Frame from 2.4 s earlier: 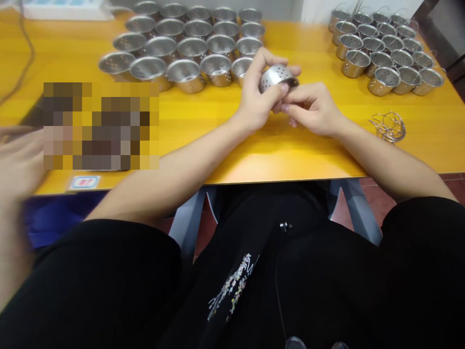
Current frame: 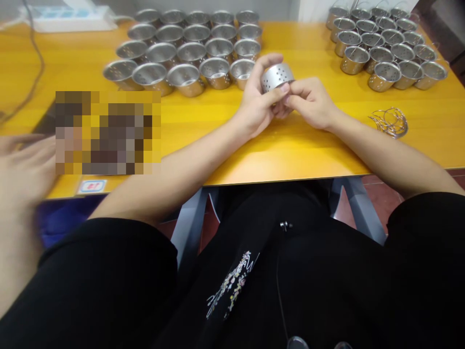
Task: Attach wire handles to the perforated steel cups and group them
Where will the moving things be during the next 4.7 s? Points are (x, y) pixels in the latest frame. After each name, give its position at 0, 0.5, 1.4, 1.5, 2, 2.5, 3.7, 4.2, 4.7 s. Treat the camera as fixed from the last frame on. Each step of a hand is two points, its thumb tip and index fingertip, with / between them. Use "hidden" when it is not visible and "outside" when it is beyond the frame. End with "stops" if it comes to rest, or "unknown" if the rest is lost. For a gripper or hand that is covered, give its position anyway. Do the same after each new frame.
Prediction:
perforated steel cup: (277, 79) (277, 75) (277, 85) (277, 86) (274, 86) (280, 84) (278, 87) (277, 89) (279, 94)
curved wire handle: hidden hidden (296, 81) (296, 80) (296, 89) (295, 89) (292, 92) hidden hidden
right hand: (267, 101)/(284, 113) (270, 99)/(279, 112) (287, 55)/(296, 97) (283, 59)/(296, 99) (288, 64)/(299, 99) (293, 65)/(298, 103) (286, 77)/(297, 109) (282, 84)/(297, 115) (276, 95)/(292, 118)

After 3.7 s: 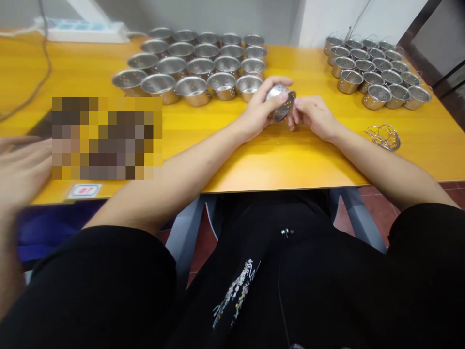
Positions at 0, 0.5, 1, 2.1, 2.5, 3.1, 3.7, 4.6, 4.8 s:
perforated steel cup: (281, 102) (281, 103) (282, 108) (282, 111) (282, 108) (289, 103) (281, 102) (288, 108) (289, 104)
curved wire handle: (294, 107) hidden hidden hidden hidden (300, 98) (291, 108) (299, 104) (301, 103)
left hand: (293, 85)/(291, 86) (304, 115)/(292, 93) (298, 130)/(294, 100) (298, 134)/(293, 105) (294, 140)/(294, 93) (296, 131)/(294, 93) (291, 128)/(287, 91) (296, 137)/(295, 104) (300, 127)/(293, 102)
right hand: (290, 94)/(297, 122) (286, 99)/(298, 128) (279, 108)/(293, 130) (279, 115)/(293, 134) (282, 116)/(295, 131) (289, 85)/(299, 91) (279, 117)/(290, 118) (291, 104)/(302, 106) (294, 102)/(303, 100)

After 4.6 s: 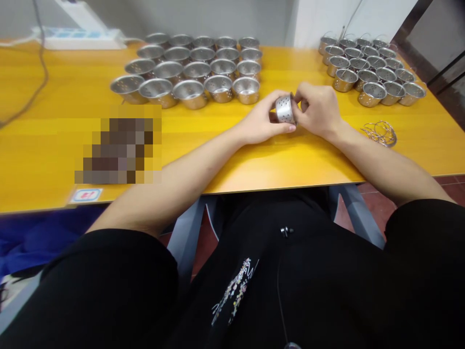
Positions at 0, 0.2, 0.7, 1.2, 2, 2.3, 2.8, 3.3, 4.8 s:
perforated steel cup: (285, 109) (285, 105) (283, 102) (283, 105) (286, 105) (283, 101) (281, 100) (283, 102) (292, 116)
left hand: (294, 137)/(292, 104) (297, 127)/(290, 102) (297, 117)/(286, 98) (298, 119)/(287, 99) (300, 119)/(291, 101) (293, 90)/(289, 94) (285, 74)/(292, 100) (287, 83)/(294, 99) (290, 112)/(282, 112)
right hand: (287, 105)/(298, 106) (291, 103)/(299, 100) (283, 98)/(299, 100) (285, 88)/(295, 100) (284, 86)/(304, 101) (290, 95)/(292, 85) (290, 94)/(292, 84) (295, 94)/(298, 82) (282, 100)/(288, 103)

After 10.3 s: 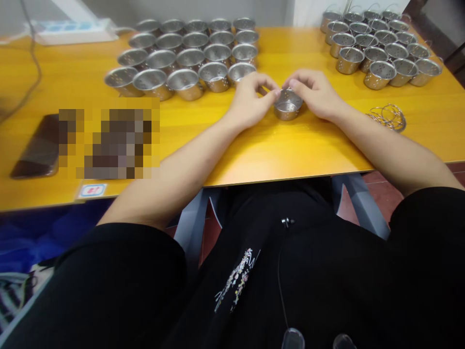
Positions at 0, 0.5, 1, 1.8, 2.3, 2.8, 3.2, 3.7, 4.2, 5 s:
perforated steel cup: (288, 105) (288, 104) (284, 103) (284, 106) (286, 111) (288, 114) (289, 114) (290, 114) (289, 117) (288, 111)
curved wire handle: (286, 92) (285, 92) (283, 90) (284, 94) (287, 97) (288, 100) (289, 99) (290, 100) (286, 101) (287, 98)
left hand: (287, 93)/(278, 95) (290, 93)/(278, 96) (289, 86)/(278, 92) (294, 90)/(278, 97) (288, 103)/(279, 101) (289, 98)/(280, 101) (285, 100)/(280, 103) (288, 98)/(281, 103) (287, 112)/(283, 106) (292, 93)/(285, 99)
right hand: (276, 87)/(288, 91) (277, 86)/(288, 93) (279, 86)/(289, 88) (280, 95)/(293, 96) (285, 104)/(294, 101) (281, 100)/(290, 102) (280, 103)/(293, 100) (281, 100)/(295, 99) (283, 106)/(291, 103) (280, 96)/(293, 98)

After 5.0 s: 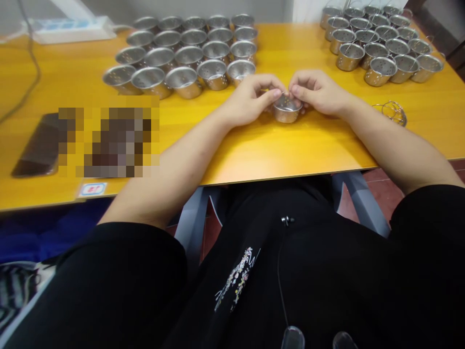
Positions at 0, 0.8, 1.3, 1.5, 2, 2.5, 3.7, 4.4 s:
perforated steel cup: (287, 109) (316, 43) (316, 46) (315, 47) (300, 64) (330, 70) (353, 71) (354, 72)
curved wire handle: (286, 95) (320, 41) (319, 42) (317, 42) (301, 59) (334, 58) (358, 60) (357, 61)
left hand: (291, 90)/(284, 96) (289, 103)/(288, 86) (284, 113)/(289, 94) (285, 112)/(289, 95) (290, 110)/(288, 92) (288, 111)/(289, 97) (282, 117)/(288, 109) (286, 109)/(285, 100)
right hand: (279, 93)/(292, 96) (313, 63)/(318, 42) (305, 63)/(313, 33) (301, 63)/(306, 33) (292, 74)/(302, 51) (337, 57)/(332, 59) (358, 60)/(354, 60) (374, 28)/(370, 24)

